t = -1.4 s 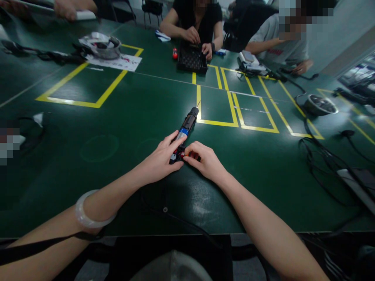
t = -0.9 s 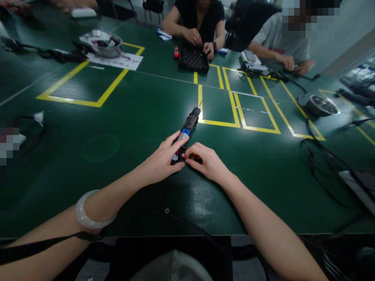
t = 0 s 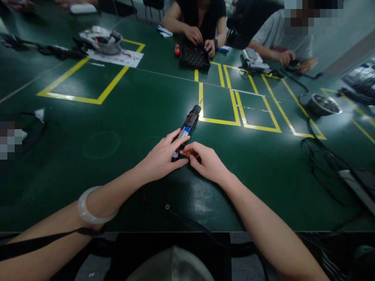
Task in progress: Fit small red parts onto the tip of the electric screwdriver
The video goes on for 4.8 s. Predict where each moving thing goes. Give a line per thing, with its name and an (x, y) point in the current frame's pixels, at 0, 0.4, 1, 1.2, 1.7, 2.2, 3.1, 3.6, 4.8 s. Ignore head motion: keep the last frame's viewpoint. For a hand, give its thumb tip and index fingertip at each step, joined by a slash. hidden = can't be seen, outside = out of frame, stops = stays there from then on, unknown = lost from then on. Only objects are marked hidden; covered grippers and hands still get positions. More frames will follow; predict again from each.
black and blue electric screwdriver: (186, 131) (186, 131) (179, 127) (158, 119) hidden hidden (165, 124) (185, 127) (183, 128)
small red-orange switch part: (186, 154) (186, 153) (175, 148) (155, 139) hidden hidden (170, 141) (192, 150) (190, 150)
left hand: (186, 159)/(188, 138) (187, 155)/(188, 144) (177, 151)/(178, 139) (159, 142)/(159, 130) unknown
right hand: (191, 156)/(184, 155) (192, 158)/(184, 152) (197, 150)/(191, 145) (196, 150)/(190, 146) (194, 150)/(189, 149) (193, 151)/(189, 151) (194, 150)/(189, 146) (186, 154)/(189, 150) (189, 153)/(188, 152)

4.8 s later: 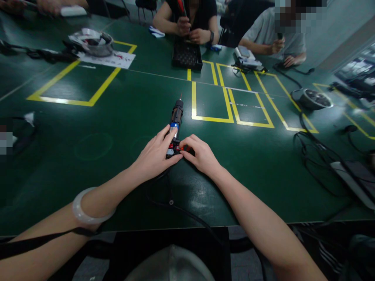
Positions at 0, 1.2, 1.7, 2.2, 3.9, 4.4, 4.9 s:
black and blue electric screwdriver: (175, 126) (175, 126) (175, 127) (174, 126) (95, 103) (77, 98) (60, 93)
small red-orange switch part: (182, 148) (179, 150) (178, 149) (180, 148) (99, 124) (84, 117) (70, 110)
left hand: (180, 154)/(176, 128) (180, 154)/(177, 130) (180, 153)/(177, 130) (180, 154)/(179, 134) (105, 125)/(100, 117) unknown
right hand: (182, 151)/(180, 150) (182, 151)/(178, 152) (182, 151)/(176, 152) (186, 152)/(176, 147) (187, 150)/(180, 143) stops

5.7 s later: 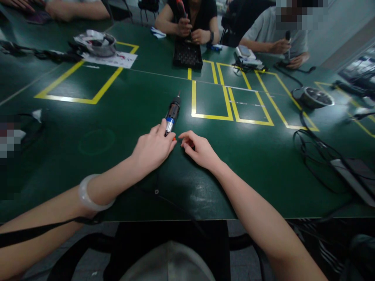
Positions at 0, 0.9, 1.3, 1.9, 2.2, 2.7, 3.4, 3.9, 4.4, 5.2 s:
black and blue electric screwdriver: (170, 121) (185, 124) (185, 124) (183, 124) (182, 123) (183, 123) (182, 123) (182, 123) (182, 124) (118, 105)
small red-orange switch part: (175, 138) (188, 142) (188, 142) (187, 144) (185, 145) (186, 144) (184, 144) (183, 145) (183, 144) (119, 124)
left hand: (171, 140)/(170, 134) (183, 147)/(186, 133) (183, 149)/(185, 131) (180, 150)/(181, 126) (181, 150)/(182, 127) (181, 150)/(182, 126) (181, 150)/(182, 127) (183, 150)/(182, 127) (184, 145)/(186, 129) (126, 125)/(121, 109)
right hand: (185, 146)/(179, 141) (187, 145)/(187, 138) (188, 144)/(185, 141) (183, 148)/(187, 144) (183, 148)/(187, 146) (183, 148)/(187, 146) (181, 148)/(186, 144) (188, 149)/(184, 143) (189, 146)/(184, 141) (191, 143)/(186, 141)

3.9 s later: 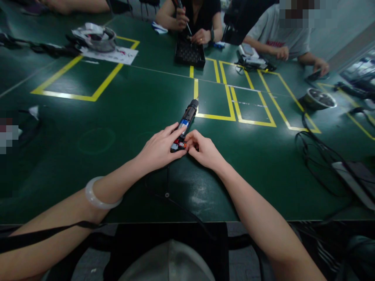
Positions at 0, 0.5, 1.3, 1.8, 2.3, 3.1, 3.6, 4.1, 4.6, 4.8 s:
black and blue electric screwdriver: (185, 123) (185, 124) (118, 103) (93, 94) (66, 84) (175, 130) (185, 130) stops
small red-orange switch part: (185, 145) (185, 144) (120, 123) (97, 111) (75, 99) (137, 129) (181, 150) (181, 154) (185, 155) (185, 156)
left hand: (185, 150)/(185, 127) (186, 146)/(188, 129) (127, 124)/(122, 107) unknown
right hand: (190, 149)/(187, 144) (191, 147)/(187, 142) (193, 143)/(189, 141) (193, 143)/(188, 142) (192, 144)/(187, 143) (191, 144)/(187, 143) (184, 149)/(186, 148) (180, 158)/(181, 154) (187, 159)/(188, 154) (186, 161)/(187, 155)

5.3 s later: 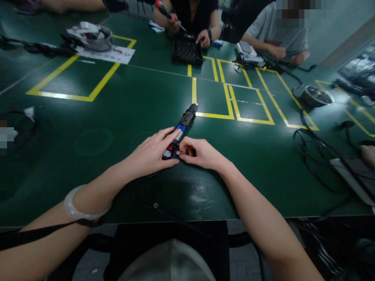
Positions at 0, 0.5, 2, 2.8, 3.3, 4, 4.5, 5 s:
black and blue electric screwdriver: (181, 130) (180, 129) (180, 129) (180, 129) (180, 129) (119, 99) hidden hidden
small red-orange switch part: (182, 153) (181, 153) (180, 152) (178, 152) (178, 153) (121, 119) hidden hidden
left hand: (177, 159)/(179, 130) (177, 159)/(179, 130) (177, 159)/(179, 131) (178, 157)/(180, 133) (177, 154)/(182, 139) (126, 119)/(122, 105) unknown
right hand: (182, 157)/(185, 154) (181, 157)/(183, 152) (178, 156)/(181, 153) (176, 154)/(181, 152) (184, 149)/(184, 148) (188, 143)/(187, 143) (187, 143)/(185, 145) (185, 144)/(184, 145)

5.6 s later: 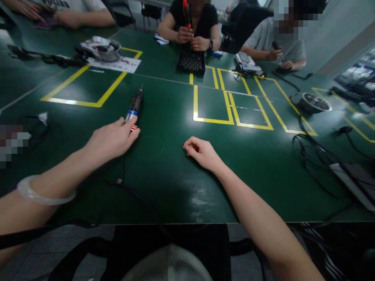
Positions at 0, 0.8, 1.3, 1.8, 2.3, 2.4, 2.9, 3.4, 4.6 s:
black and blue electric screwdriver: (133, 113) (180, 132) (180, 133) (179, 133) (179, 132) (180, 132) (179, 132) (177, 131) hidden
small red-orange switch part: (134, 128) (183, 154) (181, 154) (180, 154) (179, 154) (179, 154) (178, 154) (173, 151) hidden
left hand: (141, 129)/(136, 118) (180, 156)/(179, 135) (178, 158)/(175, 134) (178, 159)/(177, 135) (178, 158)/(176, 134) (178, 158)/(176, 133) (179, 155)/(178, 134) (174, 153)/(177, 137) unknown
right hand: (186, 148)/(185, 150) (181, 154)/(184, 151) (179, 157)/(184, 155) (182, 156)/(179, 156) (179, 155)/(182, 153) (178, 155)/(183, 154) (180, 154)/(183, 156) (183, 151)/(184, 153) (183, 151)/(184, 154)

